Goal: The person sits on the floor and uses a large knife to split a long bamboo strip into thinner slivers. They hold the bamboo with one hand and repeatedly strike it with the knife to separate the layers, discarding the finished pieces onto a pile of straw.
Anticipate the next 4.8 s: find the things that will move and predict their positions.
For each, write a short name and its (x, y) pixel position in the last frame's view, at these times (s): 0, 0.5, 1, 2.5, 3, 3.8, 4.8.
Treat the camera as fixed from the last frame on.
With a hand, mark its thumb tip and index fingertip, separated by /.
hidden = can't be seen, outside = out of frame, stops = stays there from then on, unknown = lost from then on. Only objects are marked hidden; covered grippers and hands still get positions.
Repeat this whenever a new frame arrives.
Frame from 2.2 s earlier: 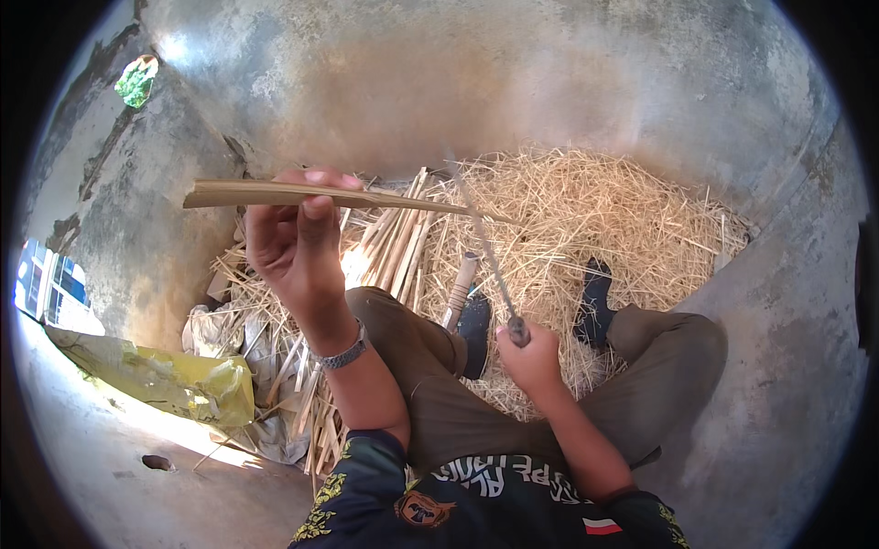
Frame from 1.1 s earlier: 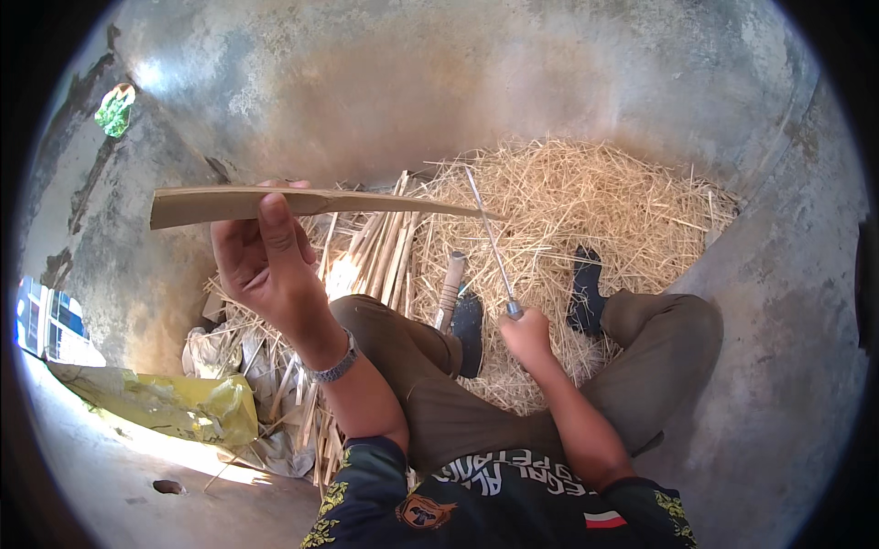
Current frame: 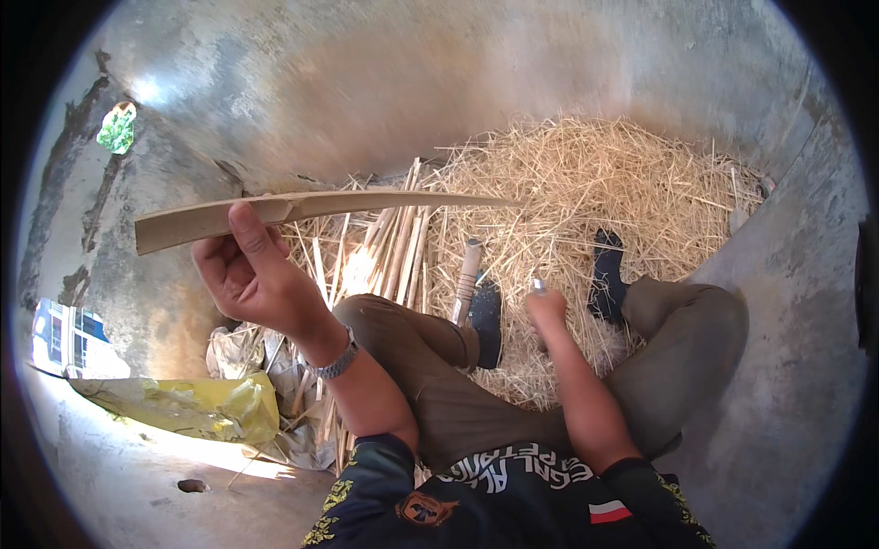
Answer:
long bamboo strip: (330, 203) (333, 220) (337, 235) (312, 254) (311, 250) (299, 263) (291, 304)
large machete knife: (532, 247) (482, 240) (442, 245) (529, 258) (470, 237) (448, 239) (449, 246)
left hand: (236, 212)/(233, 221) (224, 243)/(260, 215) (203, 264)/(248, 240) (164, 290)/(209, 268) (175, 278)/(219, 259) (167, 314)/(216, 282) (136, 383)/(169, 351)
right hand: (532, 295)/(534, 301) (500, 292)/(506, 302) (488, 303)/(494, 305) (525, 302)/(528, 307) (498, 304)/(500, 303) (489, 300)/(496, 297) (492, 306)/(497, 307)

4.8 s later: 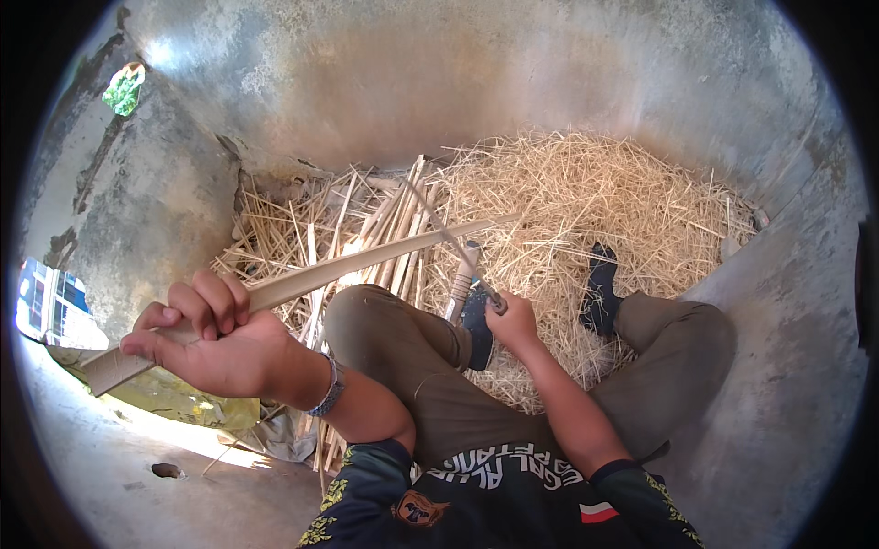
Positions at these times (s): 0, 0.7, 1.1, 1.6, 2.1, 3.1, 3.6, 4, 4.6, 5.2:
long bamboo strip: (309, 279) (310, 279) (304, 288) (310, 279) (312, 281) (308, 290) (304, 290) (300, 298) (303, 296) (302, 243)
large machete knife: (453, 243) (508, 264) (477, 261) (511, 273) (473, 261) (425, 260) (427, 260) (441, 259) (438, 255) (502, 264)
left hand: (124, 351)/(166, 318) (122, 351)/(171, 311) (113, 381)/(156, 343) (116, 355)/(164, 324) (120, 354)/(156, 325) (115, 360)/(158, 343) (117, 360)/(152, 347) (114, 376)/(146, 361) (115, 372)/(146, 358) (146, 327)/(208, 274)
right hand: (490, 306)/(494, 308) (508, 310)/(512, 314) (490, 305)/(492, 307) (510, 317)/(512, 320) (488, 318)/(490, 318) (482, 313)/(488, 313) (483, 315)/(490, 316) (488, 314)/(495, 315) (482, 315)/(488, 316) (504, 302)/(508, 307)

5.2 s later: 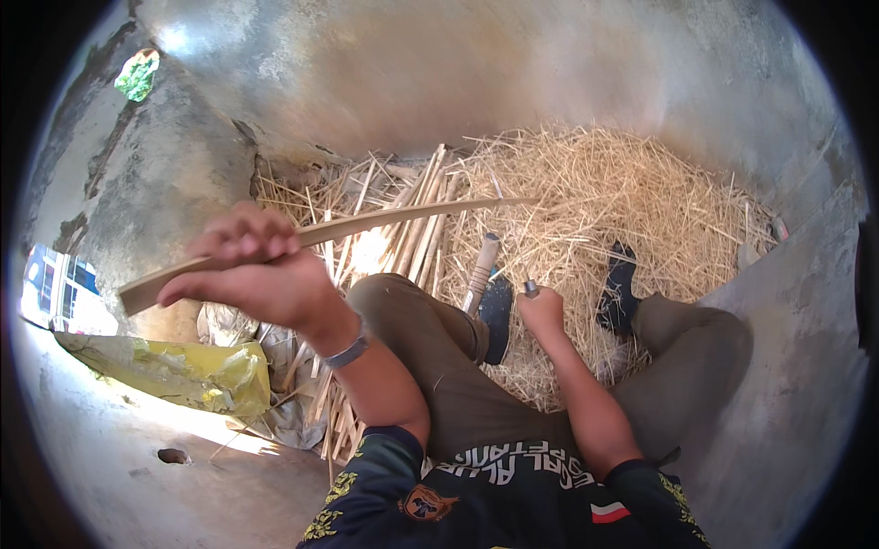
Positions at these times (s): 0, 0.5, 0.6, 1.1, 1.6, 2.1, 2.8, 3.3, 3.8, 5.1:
long bamboo strip: (327, 231) (330, 236) (344, 227) (346, 228) (353, 235) (366, 251) (384, 230) (390, 245) (383, 246) (346, 241)
large machete knife: (525, 258) (450, 262) (459, 257) (443, 237) (474, 250) (458, 247) (487, 247) (509, 230) (499, 232) (469, 241)
left hand: (156, 315)/(225, 260) (182, 305)/(258, 251) (194, 288)/(270, 239) (191, 290)/(260, 241) (191, 325)/(276, 264) (198, 345)/(292, 282) (197, 321)/(289, 258) (203, 343)/(303, 271) (188, 343)/(287, 282) (181, 343)/(253, 262)
right hand: (525, 297)/(528, 302) (487, 320)/(491, 312) (488, 319)/(497, 320) (489, 315)/(492, 315) (501, 305)/(506, 310) (490, 314)/(497, 320) (499, 307)/(503, 309) (507, 305)/(509, 313) (506, 304)/(508, 310) (483, 346)/(483, 350)

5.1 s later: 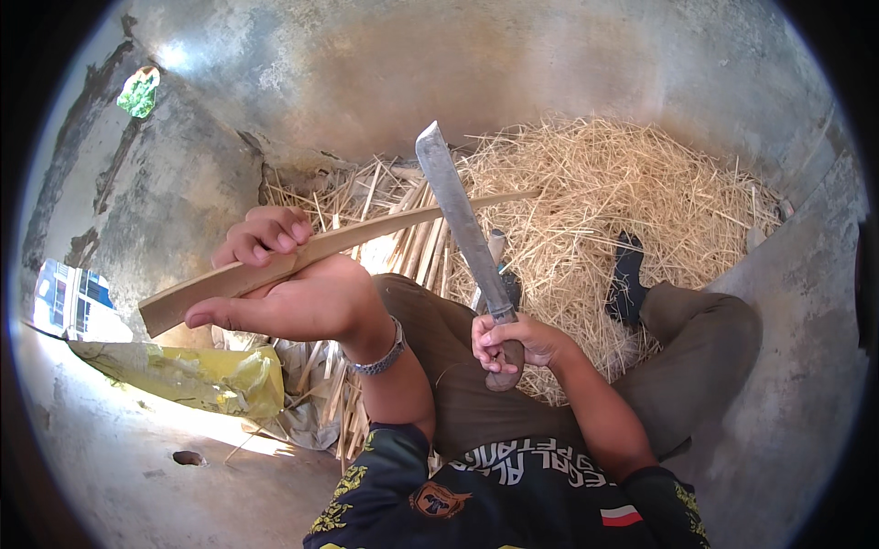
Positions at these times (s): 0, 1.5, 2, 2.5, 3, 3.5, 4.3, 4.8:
long bamboo strip: (336, 240) (327, 242) (309, 250) (307, 253) (303, 254) (296, 257) (314, 239) (318, 246)
large machete knife: (467, 236) (468, 218) (477, 205) (473, 208) (471, 213) (473, 193) (465, 255) (464, 256)
left hand: (187, 340)/(251, 263) (182, 337)/(241, 268) (191, 340)/(248, 268) (192, 343)/(249, 271) (191, 342)/(250, 267) (186, 343)/(248, 271) (214, 292)/(262, 241) (217, 292)/(264, 240)
right hand: (485, 340)/(487, 344) (501, 345)/(500, 349) (508, 360)/(506, 364) (509, 365)/(509, 368) (509, 368)/(510, 371) (495, 344)/(500, 347) (510, 349)/(526, 361) (508, 348)/(523, 360)

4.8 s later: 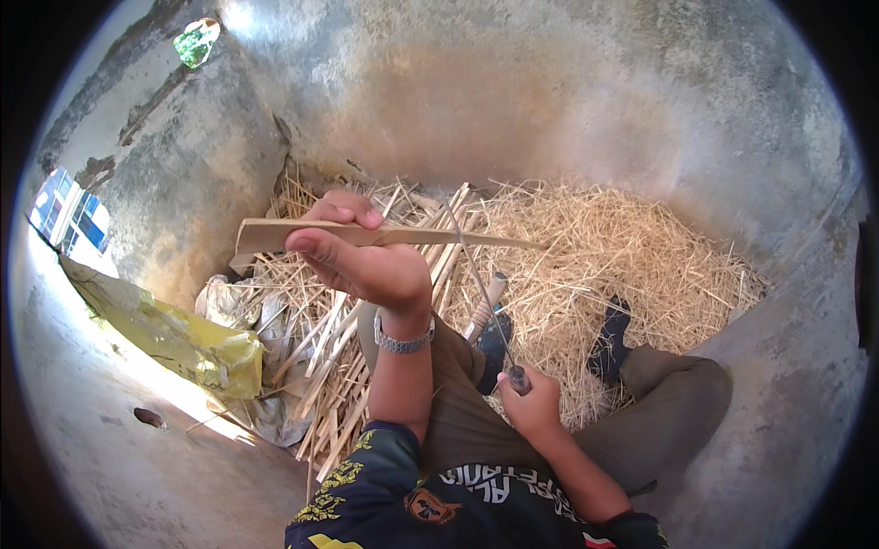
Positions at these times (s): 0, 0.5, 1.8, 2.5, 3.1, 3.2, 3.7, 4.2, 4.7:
long bamboo strip: (393, 236) (397, 234) (395, 239) (397, 241) (392, 250) (392, 241) (402, 247) (419, 233) (423, 221)
large machete knife: (481, 285) (507, 278) (496, 290) (489, 284) (496, 296) (527, 288) (576, 310) (562, 293) (504, 273)
left hand: (284, 247)/(337, 216) (285, 243)/(336, 213) (291, 253)/(346, 224) (286, 264)/(350, 228) (274, 277)/(342, 238) (280, 270)/(345, 234) (328, 273)/(374, 231) (369, 222)/(402, 206) (371, 201)/(396, 194)
right hand: (504, 376)/(516, 389) (513, 370)/(523, 386) (511, 372)/(526, 389) (508, 374)/(523, 388) (513, 372)/(527, 388) (513, 375)/(527, 391) (515, 373)/(526, 389) (528, 365)/(538, 381) (517, 365)/(533, 381)

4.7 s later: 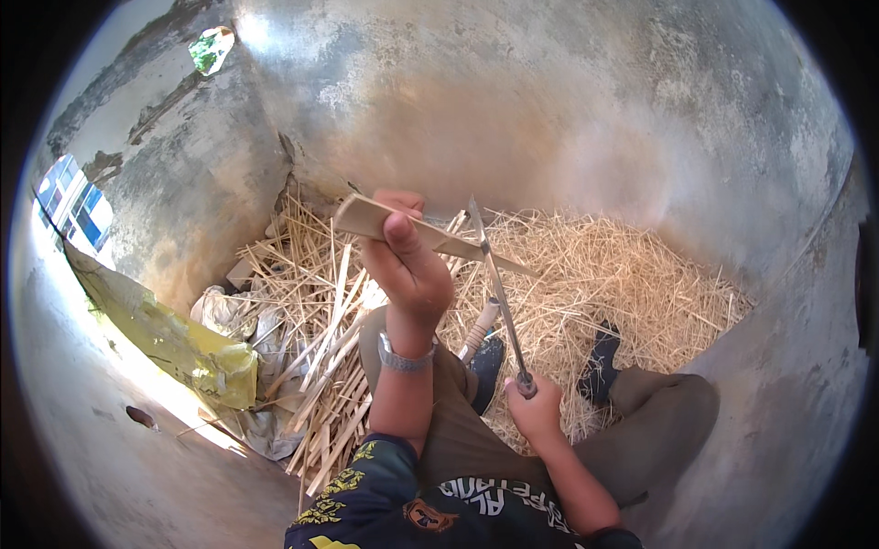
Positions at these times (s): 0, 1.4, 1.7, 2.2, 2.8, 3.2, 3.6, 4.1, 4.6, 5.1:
long bamboo strip: (437, 239) (471, 242) (471, 243) (463, 261) (439, 260) (432, 258) (437, 257) (447, 263) (445, 255) (453, 258)
large machete knife: (500, 295) (518, 295) (570, 324) (533, 316) (491, 304) (488, 313) (490, 304) (503, 308) (543, 315) (510, 333)
left hand: (394, 218)/(413, 214) (445, 218)/(456, 219) (446, 223)/(457, 216) (402, 271)/(438, 242) (336, 282)/(394, 243) (326, 277)/(385, 242) (333, 274)/(393, 242) (343, 281)/(402, 246) (341, 274)/(401, 242) (353, 277)/(405, 246)
right hand: (511, 382)/(526, 398) (528, 374)/(539, 393) (529, 380)/(535, 395) (523, 380)/(534, 396) (512, 384)/(523, 398) stops

